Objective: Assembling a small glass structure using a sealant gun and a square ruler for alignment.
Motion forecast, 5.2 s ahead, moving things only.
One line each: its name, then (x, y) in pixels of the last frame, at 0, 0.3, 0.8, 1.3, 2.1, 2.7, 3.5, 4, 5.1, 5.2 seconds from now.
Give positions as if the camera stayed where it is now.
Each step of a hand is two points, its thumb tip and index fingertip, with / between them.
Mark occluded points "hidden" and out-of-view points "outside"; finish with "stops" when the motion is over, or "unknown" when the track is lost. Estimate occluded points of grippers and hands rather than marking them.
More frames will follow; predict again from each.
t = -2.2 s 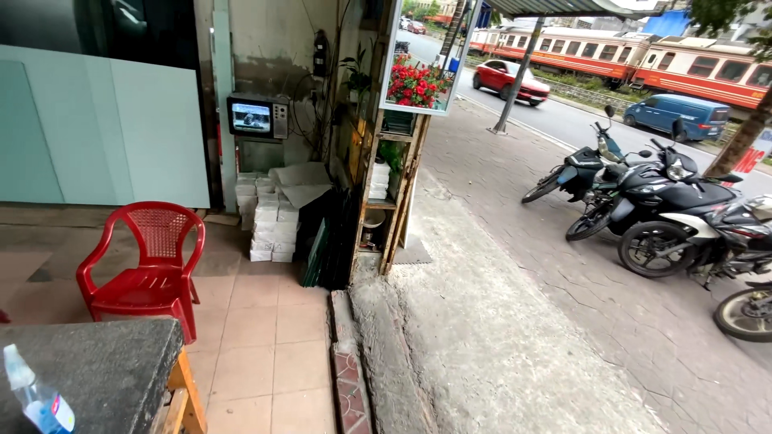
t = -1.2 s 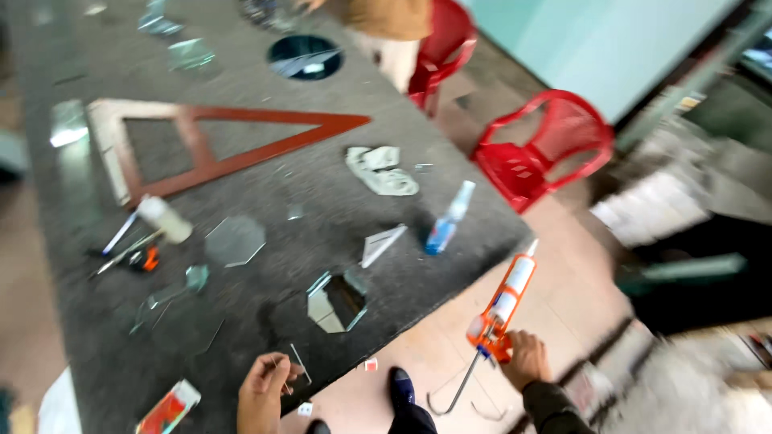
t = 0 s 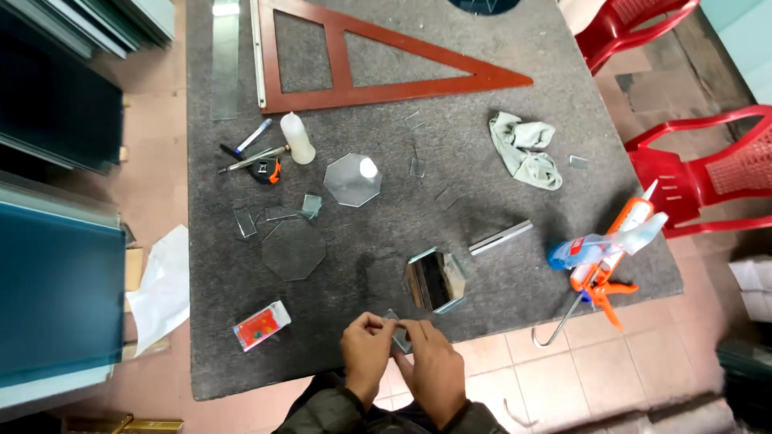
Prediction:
small rectangular glass piece: (397, 332) (398, 325) (412, 285) stops
left hand: (393, 323)/(387, 333) (393, 311)/(389, 319) (411, 318)/(391, 275) (420, 313)/(397, 271) (416, 310)/(396, 274) (416, 309)/(397, 275) stops
right hand: (390, 351)/(400, 326) (399, 324)/(405, 325) (416, 292)/(421, 290) (415, 292)/(415, 286) (411, 293)/(412, 291) (409, 289)/(409, 288) stops

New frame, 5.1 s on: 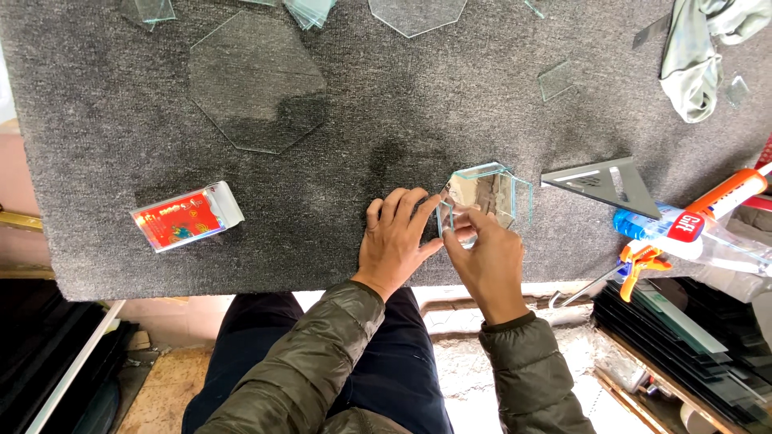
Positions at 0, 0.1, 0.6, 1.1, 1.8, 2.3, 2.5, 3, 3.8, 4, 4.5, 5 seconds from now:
blue spray bottle: (697, 234) (697, 234) (697, 234) (697, 234) (697, 234) (697, 234) (697, 234) (697, 234) (683, 383) (540, 384) (521, 360) (485, 351)
left hand: (439, 242)/(435, 200) (440, 238)/(435, 199) (442, 243)/(438, 199) (443, 242)/(438, 199) (441, 241)/(439, 201) (436, 262)/(422, 207) (400, 284)/(394, 236) (366, 291)/(401, 250) (349, 306)/(384, 255) (353, 305)/(387, 257) (361, 303)/(396, 257) (363, 305)/(395, 260)
right hand: (451, 232)/(453, 225) (447, 231)/(455, 219) (456, 224)/(455, 219) (452, 226)/(454, 225) (454, 225)/(454, 224) (477, 229)/(473, 230) (530, 259)/(517, 258) (602, 304)/(608, 289) (726, 357)/(710, 327) (534, 327)/(522, 286) (499, 281)/(493, 292) (459, 304)/(462, 304)

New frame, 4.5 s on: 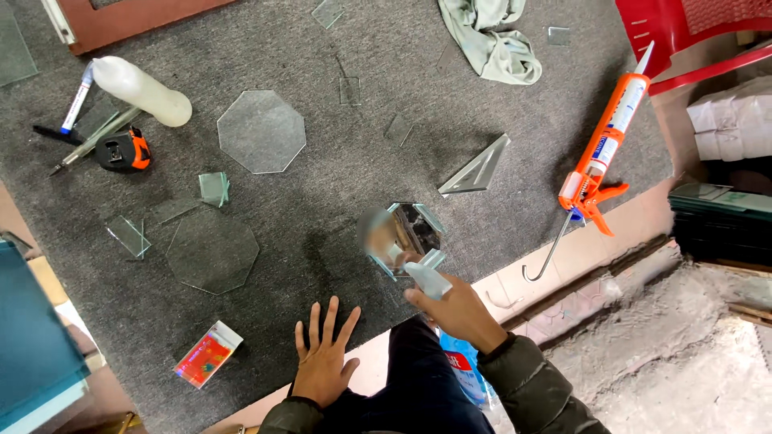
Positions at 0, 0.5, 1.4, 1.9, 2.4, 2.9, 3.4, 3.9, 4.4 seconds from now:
blue spray bottle: (456, 344) (428, 350) (460, 370) (573, 201) (570, 214) stops
red playing card box: (207, 353) (207, 353) (207, 353) (214, 346) (256, 349) (266, 400) (267, 399) (257, 398) (216, 357)
red-backed playing card: hidden hidden hidden hidden hidden hidden (261, 423) (250, 421) (253, 396)
left hand: (355, 358)/(357, 310) (354, 359)/(354, 313) (330, 352)/(352, 320) (241, 377)/(229, 346) (254, 380)/(232, 352) outside/(242, 407) outside/(236, 413) outside/(243, 416) (224, 428)/(233, 366)
right hand: (407, 292)/(416, 301) (397, 324)/(409, 322) (458, 304)/(463, 297) (606, 167)/(654, 157) (400, 338)/(397, 320) (269, 420)/(277, 423) (263, 423)/(278, 431) (277, 402)/(283, 408) (287, 387)/(287, 384)

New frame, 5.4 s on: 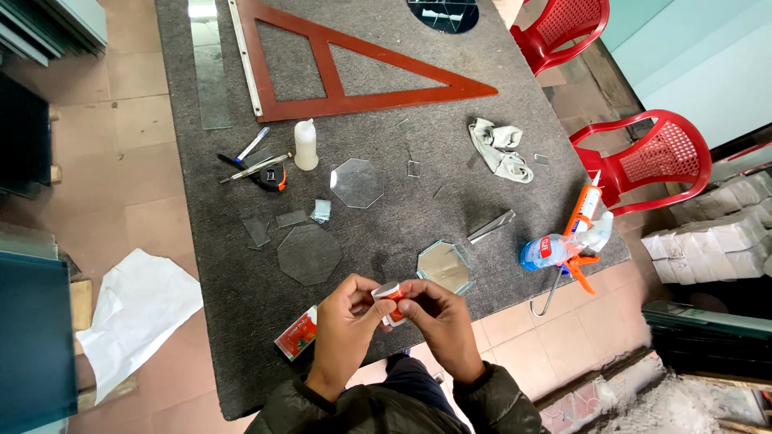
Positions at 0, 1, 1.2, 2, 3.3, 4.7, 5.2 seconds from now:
red-backed playing card: (390, 304) (378, 331) (383, 333) (450, 354) (453, 383) (478, 352) (477, 349)
octagonal mirror base with glass walls: (444, 266) (444, 266) (444, 266) (444, 266) (440, 289) (449, 302) (449, 302)
left hand: (395, 302)/(386, 297) (375, 321)/(375, 329) (379, 323)/(379, 329) (442, 256)/(440, 252) (458, 233)/(430, 225) (486, 328)/(484, 320) (468, 336)/(466, 329)
right hand: (398, 304)/(396, 297) (387, 319)/(399, 340) (388, 327)/(397, 344) (451, 359)/(453, 370) (454, 385)/(461, 389) (475, 348)/(478, 345) (475, 347)/(479, 345)

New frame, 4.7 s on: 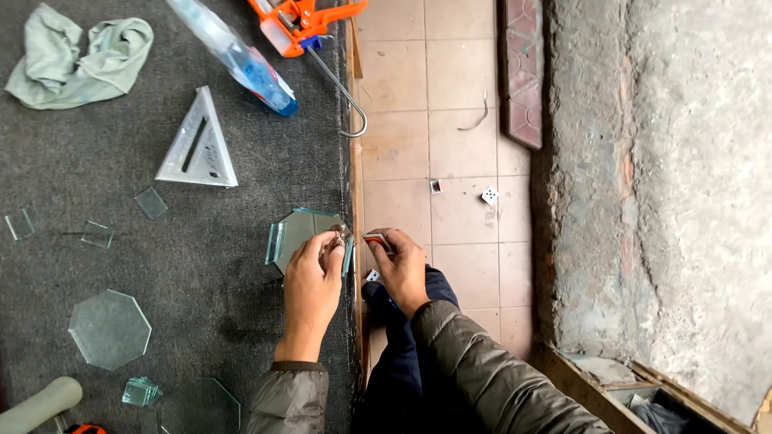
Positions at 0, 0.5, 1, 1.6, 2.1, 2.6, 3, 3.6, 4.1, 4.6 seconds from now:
red-backed playing card: (376, 240) (372, 239) (370, 238) (369, 238) (368, 239) (369, 240) (368, 242) (368, 249) (365, 261) (365, 264)
left hand: (336, 246)/(330, 233) (352, 250)/(345, 242) (350, 252)/(347, 243) (349, 250)/(346, 241) (349, 250)/(347, 243) (350, 248)/(348, 243) (350, 249)/(348, 243) (349, 249)/(347, 244) stops
right hand: (370, 243)/(368, 236) (369, 242)/(367, 236) (368, 241)/(363, 236) (367, 241)/(362, 235) (367, 243)/(362, 236) (368, 242)/(362, 237) (368, 245)/(363, 239) (368, 251)/(361, 244) (364, 264)/(359, 260) (364, 265)/(358, 261)

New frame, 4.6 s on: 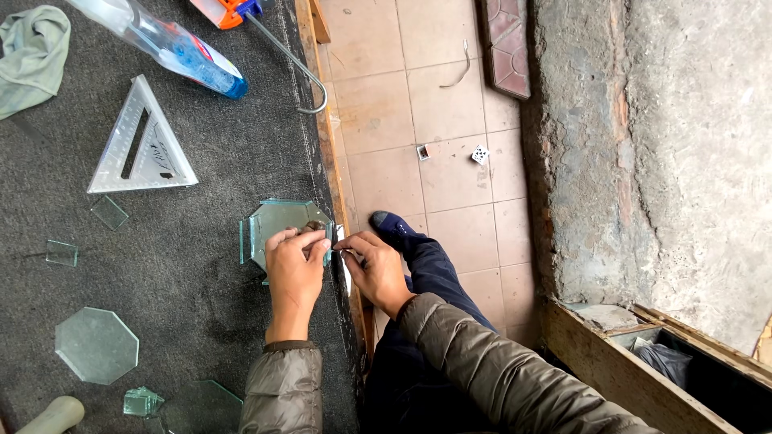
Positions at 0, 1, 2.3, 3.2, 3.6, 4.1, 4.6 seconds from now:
red-backed playing card: (344, 251) (351, 266) (346, 229) (344, 248) (345, 261) (381, 253) (382, 253)
left hand: (327, 241)/(321, 236) (328, 239)/(322, 233) (315, 225)/(317, 226) (309, 220)/(318, 224) (307, 219)/(319, 223) (321, 233)/(318, 233) (324, 244)/(320, 238)
right hand: (342, 252)/(336, 249) (350, 269)/(345, 265) (349, 231)/(351, 227) (347, 249)/(349, 246) (348, 261)/(349, 256) (383, 255)/(385, 248) (386, 255)/(388, 246)

